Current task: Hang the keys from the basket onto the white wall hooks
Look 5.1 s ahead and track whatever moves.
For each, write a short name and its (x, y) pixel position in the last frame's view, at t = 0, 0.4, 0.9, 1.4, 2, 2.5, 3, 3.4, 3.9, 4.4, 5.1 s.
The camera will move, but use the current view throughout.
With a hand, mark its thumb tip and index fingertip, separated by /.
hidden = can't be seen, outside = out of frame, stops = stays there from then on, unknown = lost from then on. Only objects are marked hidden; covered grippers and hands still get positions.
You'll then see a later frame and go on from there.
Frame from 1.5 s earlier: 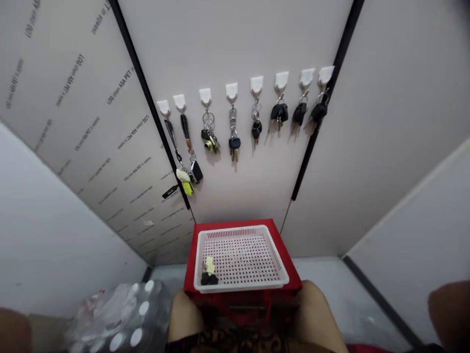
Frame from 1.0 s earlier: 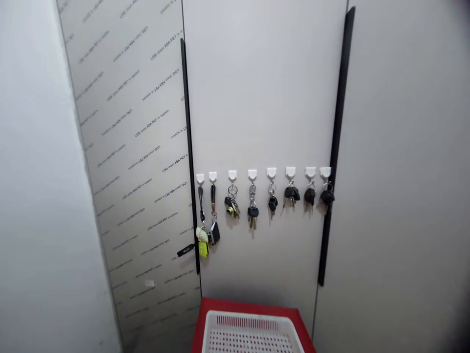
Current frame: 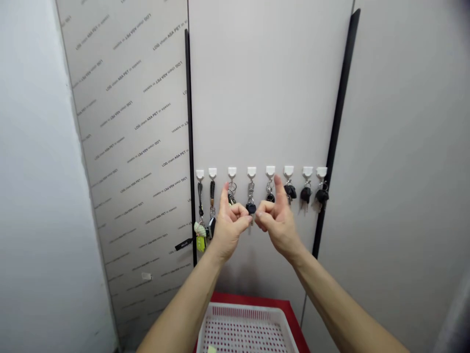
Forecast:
lanyard keychain with neon yellow tag: (200, 232) (199, 215) (195, 215) (237, 295) hidden hidden hidden hidden hidden hidden hidden
black car fob with leather strap: (212, 220) (213, 218) (207, 199) (248, 298) hidden hidden hidden hidden hidden hidden hidden
key bunch with green round charm: (231, 195) (230, 196) (234, 185) (253, 314) hidden hidden hidden hidden hidden hidden hidden
black key with metal clip: (251, 206) (251, 206) (251, 206) (251, 206) (251, 206) (270, 199) (263, 198) (270, 203) (250, 188) (250, 221) (251, 297)
round black keys on ring: (270, 196) (270, 196) (270, 196) (270, 196) (270, 196) (270, 196) (270, 196) (270, 196) (266, 176) (257, 325) hidden
wide bunch of black keys: (290, 192) (290, 192) (290, 192) (290, 192) (290, 192) (302, 181) (264, 265) hidden hidden hidden hidden
black keys on ring: (305, 195) (305, 195) (305, 195) (305, 195) (305, 195) (305, 195) (305, 195) (305, 195) (305, 195) (305, 195) (318, 188)
left hand: (251, 217)/(226, 185) (214, 209)/(199, 200) (208, 173)/(206, 174) (253, 291)/(253, 285) (253, 232)/(243, 219) (265, 193)/(252, 180) (266, 182)/(259, 171) (269, 184)/(264, 174) (254, 172)/(254, 169) unknown
right hand: (258, 212)/(276, 178) (228, 198)/(232, 190) (237, 175)/(235, 178) (256, 299)/(243, 297) (297, 202)/(298, 191) (302, 184)/(305, 178) (271, 273)/(263, 266) (287, 207)/(285, 199) (276, 171)/(268, 170) (268, 314)/(257, 316) (328, 192)/(324, 184)

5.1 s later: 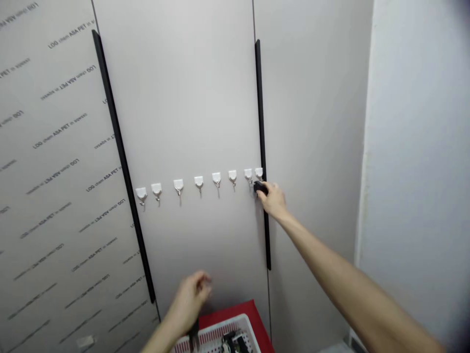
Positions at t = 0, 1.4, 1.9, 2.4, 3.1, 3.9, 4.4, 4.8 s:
black key with metal clip: (194, 329) hidden hidden hidden outside stops
black keys on ring: (258, 187) (253, 168) (243, 168) (244, 162) hidden hidden hidden hidden
black keys on ring: (264, 190) (259, 180) (244, 181) (249, 169) hidden hidden hidden hidden
right hand: (263, 190)/(260, 183) (259, 167)/(262, 170) (255, 170)/(255, 173) (258, 171)/(251, 176) (216, 269)/(219, 296) (201, 260)/(202, 293) outside outside

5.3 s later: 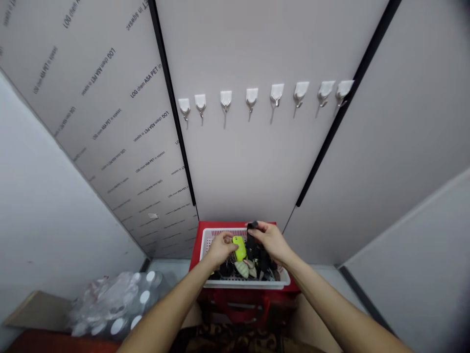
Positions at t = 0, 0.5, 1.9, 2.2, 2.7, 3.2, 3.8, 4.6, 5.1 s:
lanyard keychain with neon yellow tag: (240, 249) (233, 227) (187, 175) (188, 179) (191, 179) (192, 175) stops
black key with metal clip: (224, 269) (224, 269) (224, 269) (224, 269) (224, 269) (224, 269) (232, 254) (227, 206) (203, 138)
left hand: (236, 246)/(235, 237) (228, 234)/(229, 227) (182, 131)/(185, 138) (193, 139)/(191, 147) (190, 140)/(191, 146) (207, 222)/(211, 213) (225, 262)/(230, 257) (224, 195)/(221, 194) (197, 130)/(200, 120)
right hand: (249, 232)/(245, 230) (242, 195)/(241, 195) (177, 114)/(183, 120) (181, 122)/(185, 126) (179, 122)/(183, 127) (227, 248)/(225, 246) (241, 258)/(238, 255) (225, 198)/(225, 200) (199, 121)/(198, 126)

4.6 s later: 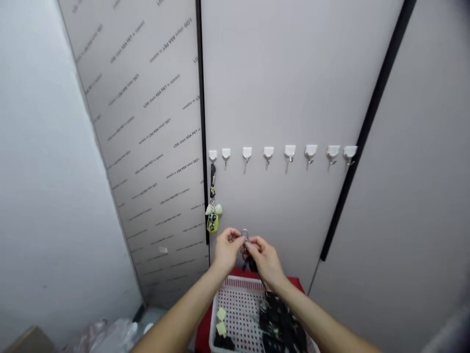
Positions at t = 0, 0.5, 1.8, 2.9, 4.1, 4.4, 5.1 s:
black key with metal clip: (248, 251) (227, 181) (225, 187) stops
round black keys on ring: hidden hidden (255, 286) (246, 169) (244, 176) stops
black keys on ring: hidden hidden hidden hidden hidden (260, 296) (257, 260)
left hand: (244, 239)/(241, 237) (223, 175)/(226, 167) (255, 276)/(254, 280) (241, 175)/(243, 171) (260, 309)/(267, 297) (255, 289)/(257, 292) (258, 248)/(255, 250)
right hand: (246, 242)/(245, 244) (225, 169)/(223, 172) (270, 301)/(262, 290) (249, 161)/(250, 166) (287, 313)/(272, 303) (289, 307)/(276, 297) (259, 249)/(260, 255)

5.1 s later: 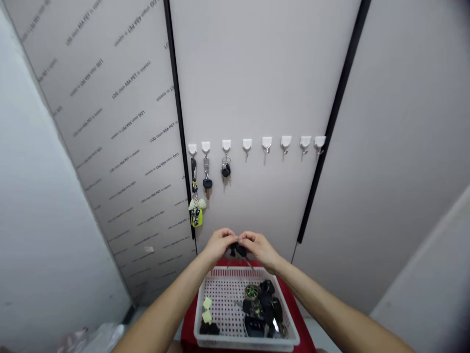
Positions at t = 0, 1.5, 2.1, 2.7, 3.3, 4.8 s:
key bunch with green round charm: (253, 293) (253, 293) (242, 291) (234, 256) (235, 242) (271, 199)
black keys on ring: (238, 249) (247, 166) stops
left hand: (237, 238)/(235, 240) (256, 330)/(257, 307) (233, 283)/(236, 288) (233, 242)/(235, 247) (231, 233)/(231, 235) (263, 185)/(262, 181)
right hand: (239, 239)/(240, 244) (274, 331)/(264, 309) (274, 296)/(263, 295) (237, 270)/(236, 268) (237, 252)/(234, 254) (271, 178)/(267, 185)

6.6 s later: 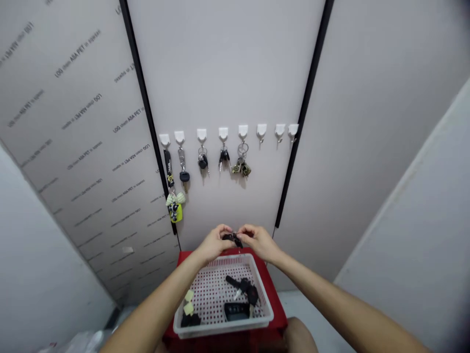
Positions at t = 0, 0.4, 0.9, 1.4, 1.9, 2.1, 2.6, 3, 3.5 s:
black car fob with leather strap: (237, 310) (237, 310) (237, 310) (237, 310) (233, 302) (228, 294) (264, 210) (278, 178) (277, 182)
wide bunch of black keys: (233, 238) (260, 159) stops
left hand: (234, 245)/(232, 233) (262, 186)/(257, 164) (254, 204)/(255, 189) (238, 293)/(241, 283) (220, 275)/(228, 273) (226, 253)/(231, 249) (262, 228)/(260, 212) (285, 203)/(278, 183) (256, 238)/(256, 225)
right hand: (239, 233)/(238, 237) (264, 150)/(265, 153) (268, 150)/(265, 149) (252, 288)/(246, 282) (253, 282)/(248, 289) (241, 265)/(233, 257) (266, 185)/(259, 186) (282, 147)/(276, 150) (281, 172)/(277, 172)

